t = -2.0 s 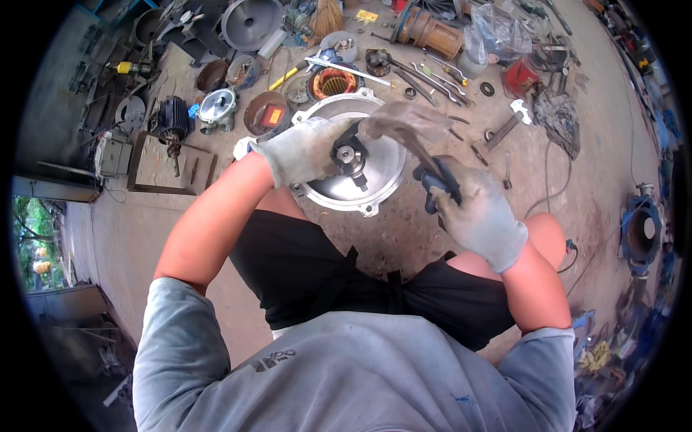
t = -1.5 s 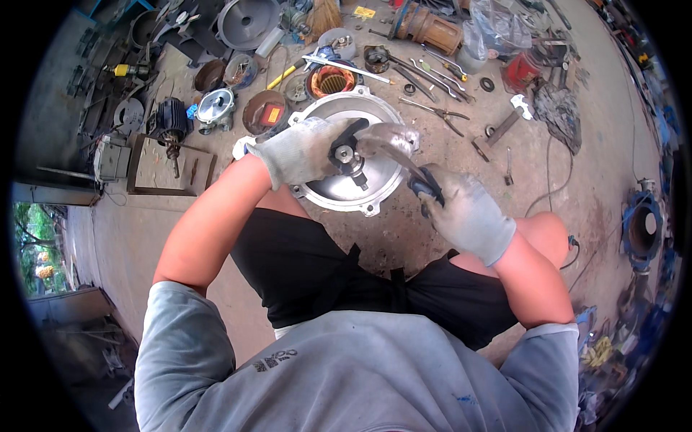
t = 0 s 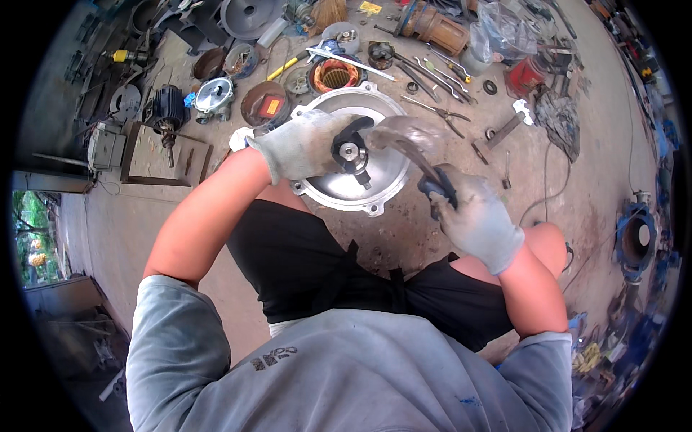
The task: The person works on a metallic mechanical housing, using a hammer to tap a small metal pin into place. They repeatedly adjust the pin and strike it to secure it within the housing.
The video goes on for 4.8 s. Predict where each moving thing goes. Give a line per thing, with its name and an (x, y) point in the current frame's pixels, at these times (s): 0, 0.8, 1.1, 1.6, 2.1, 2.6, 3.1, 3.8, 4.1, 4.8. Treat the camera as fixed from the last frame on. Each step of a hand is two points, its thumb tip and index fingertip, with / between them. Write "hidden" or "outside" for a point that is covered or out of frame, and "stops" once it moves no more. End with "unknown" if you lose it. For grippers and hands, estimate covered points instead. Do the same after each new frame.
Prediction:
claw hammer: (435, 176) (425, 180) (424, 182) (444, 177) (433, 179) (420, 177) (431, 179) (430, 178) (435, 174) (453, 183)
left hand: (352, 164)/(361, 124) (336, 169)/(360, 119) (333, 170)/(356, 120) (335, 172)/(359, 115) (337, 172)/(361, 117) (334, 169)/(358, 118) (332, 169)/(356, 121) (337, 170)/(360, 121) (344, 165)/(360, 116) (330, 169)/(355, 143)
right hand: (434, 197)/(432, 185) (428, 200)/(430, 187) (429, 199)/(430, 185) (432, 198)/(434, 182) (429, 201)/(429, 187) (428, 201)/(428, 188) (428, 197)/(433, 186) (424, 193)/(425, 190) (424, 194)/(426, 197) (449, 189)/(433, 185)

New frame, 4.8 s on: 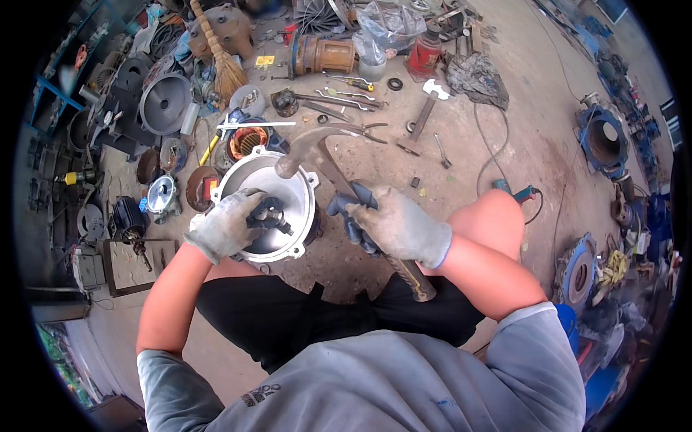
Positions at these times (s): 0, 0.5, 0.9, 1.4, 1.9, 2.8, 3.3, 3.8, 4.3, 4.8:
claw hammer: (355, 200) (367, 180) (399, 134) (400, 150) (412, 195) (450, 239) (348, 204) (372, 282) (385, 326) (385, 314)
left hand: (262, 229)/(272, 200) (265, 229)/(271, 203) (315, 192)/(311, 169) (318, 182)/(313, 175) (236, 236)/(213, 203) (241, 255)/(237, 251) (226, 207)/(221, 175) (259, 226)/(276, 204) (263, 214)/(267, 190) (245, 193)/(244, 170)
right hand: (352, 207)/(339, 209) (348, 200)/(335, 182) (334, 151)/(331, 134) (340, 180)/(335, 162) (342, 202)/(345, 176) (347, 219)/(375, 186) (326, 210)/(336, 191) (486, 292)/(487, 291) (383, 348)/(400, 343) (299, 387)/(312, 401)

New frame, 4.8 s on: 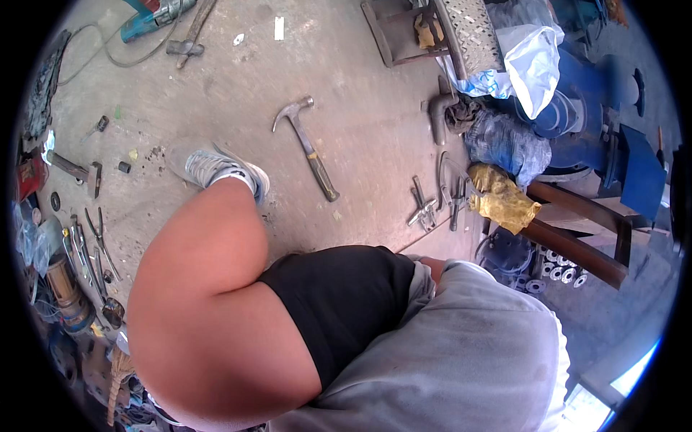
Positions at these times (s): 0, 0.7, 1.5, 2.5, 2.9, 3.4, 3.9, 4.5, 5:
steel chisel punch: hidden hidden hidden outside (206, 424) (205, 417) (207, 413) (213, 413) (215, 408)
left hand: (194, 400)/(179, 397) (205, 401)/(186, 397) (217, 392)/(184, 394) outside/(215, 426) (203, 424)/(196, 410) (202, 419)/(196, 405) (205, 410)/(200, 398) (206, 410)/(202, 399) (210, 410)/(206, 396)
right hand: (390, 258)/(409, 241) (388, 170)/(401, 162) (104, 17)/(103, 3) (276, 125)/(278, 128) (252, 114)/(254, 115) (260, 117)/(263, 119) (271, 101)/(273, 104) (134, 121)/(140, 124) (67, 190)/(76, 188)

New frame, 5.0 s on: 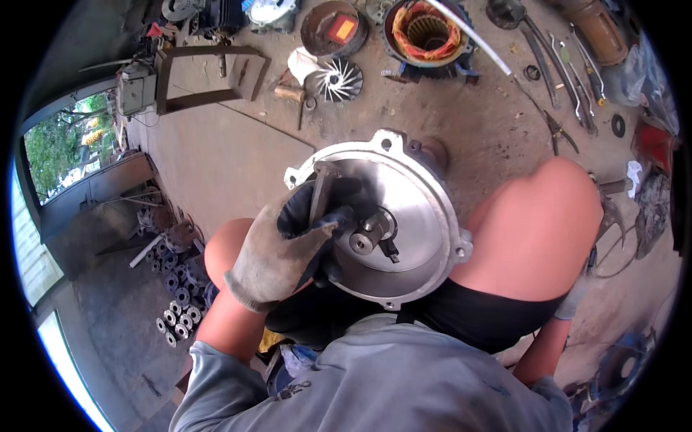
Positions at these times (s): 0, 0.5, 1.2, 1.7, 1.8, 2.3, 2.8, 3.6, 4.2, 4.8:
claw hammer: hidden (597, 265) (478, 302) (456, 292) (456, 291) (464, 286) (472, 289) (472, 294) (488, 300) (464, 298)
steel chisel punch: (321, 197) (346, 220) (364, 203) (371, 201) (370, 201) (370, 202) (369, 203) (370, 209) (368, 201) (343, 182)
left hand: (335, 226)/(348, 191) (356, 258)/(359, 197) (361, 245)/(368, 189) (361, 237)/(366, 176) (362, 237)/(363, 170) (366, 237)/(355, 155) (364, 236)/(353, 155) (366, 238)/(358, 161) (358, 236)/(368, 188) (350, 212)/(372, 201)
right hand: (588, 250)/(583, 237) (593, 261)/(590, 250) (471, 332)/(479, 287) (447, 320)/(452, 271) (447, 318)/(452, 272) (458, 311)/(452, 270) (462, 310)/(455, 280) (459, 313)/(448, 307) (478, 324)/(464, 303) (459, 323)/(463, 294)

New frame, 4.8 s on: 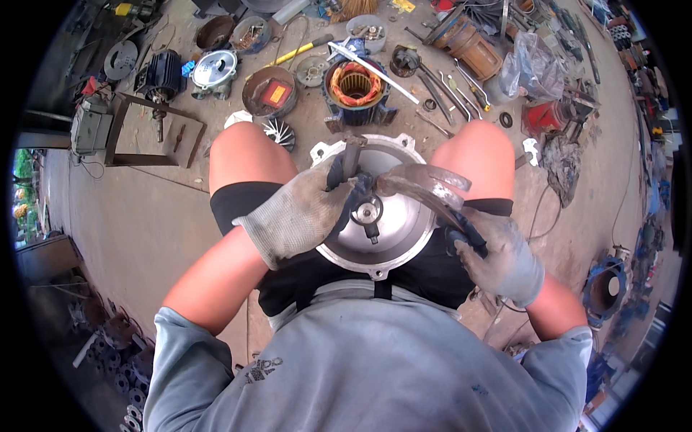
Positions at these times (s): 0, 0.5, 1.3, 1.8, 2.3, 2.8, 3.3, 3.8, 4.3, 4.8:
claw hammer: (454, 219) (438, 222) (457, 234) (453, 231) (439, 225) (443, 225) (504, 198) (504, 197) (505, 173) (523, 146)
steel chisel punch: (350, 164) (348, 170) (348, 167) (346, 169) (344, 167) (343, 167) (388, 147) (388, 150) (395, 153) (394, 152)
left hand: (365, 178)/(369, 178) (357, 181)/(362, 179) (358, 177)/(363, 182) (355, 179)/(361, 182) (355, 176)/(361, 180) (355, 176)/(362, 179) (400, 146)/(411, 145) (405, 149)/(414, 147) (409, 159)/(416, 156) (391, 176)/(403, 170)
right hand: (460, 242)/(452, 214) (455, 252)/(437, 225) (461, 252)/(446, 226) (458, 253)/(444, 225) (453, 253)/(434, 223) (452, 245)/(432, 207) (503, 213)/(502, 160) (500, 214)/(498, 163) (509, 173)/(494, 142) (527, 143)/(510, 98)

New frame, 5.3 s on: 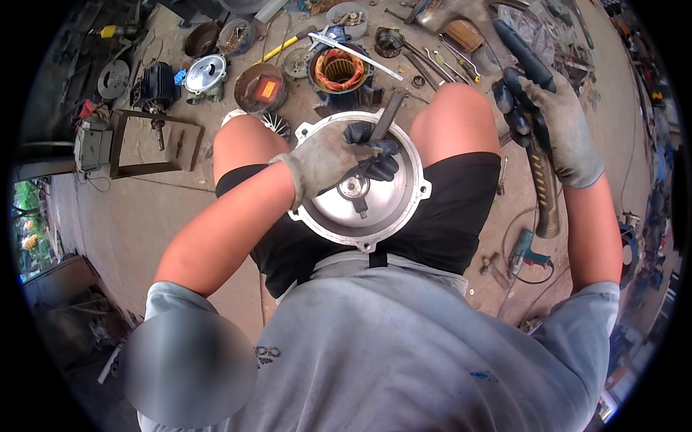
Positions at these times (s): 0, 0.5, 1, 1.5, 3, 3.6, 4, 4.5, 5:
claw hammer: (524, 97) (497, 125) (519, 109) (509, 111) (498, 130) (486, 131) (505, 118) (513, 105) (528, 102)
left hand: (379, 155)/(388, 148) (383, 155)/(391, 151) (383, 153)/(392, 148) (379, 151)/(389, 146) (373, 168)/(383, 141) (366, 166)/(369, 144) (380, 163)/(369, 147) (371, 164)/(375, 147) (369, 169)/(372, 151)
right hand: (512, 86)/(493, 46) (495, 110)/(480, 82) (514, 100)/(493, 63) (506, 97)/(485, 62) (496, 134)/(480, 101) (483, 136)/(466, 111) (498, 112)/(471, 67) (507, 96)/(480, 48) (527, 70)/(507, 40)

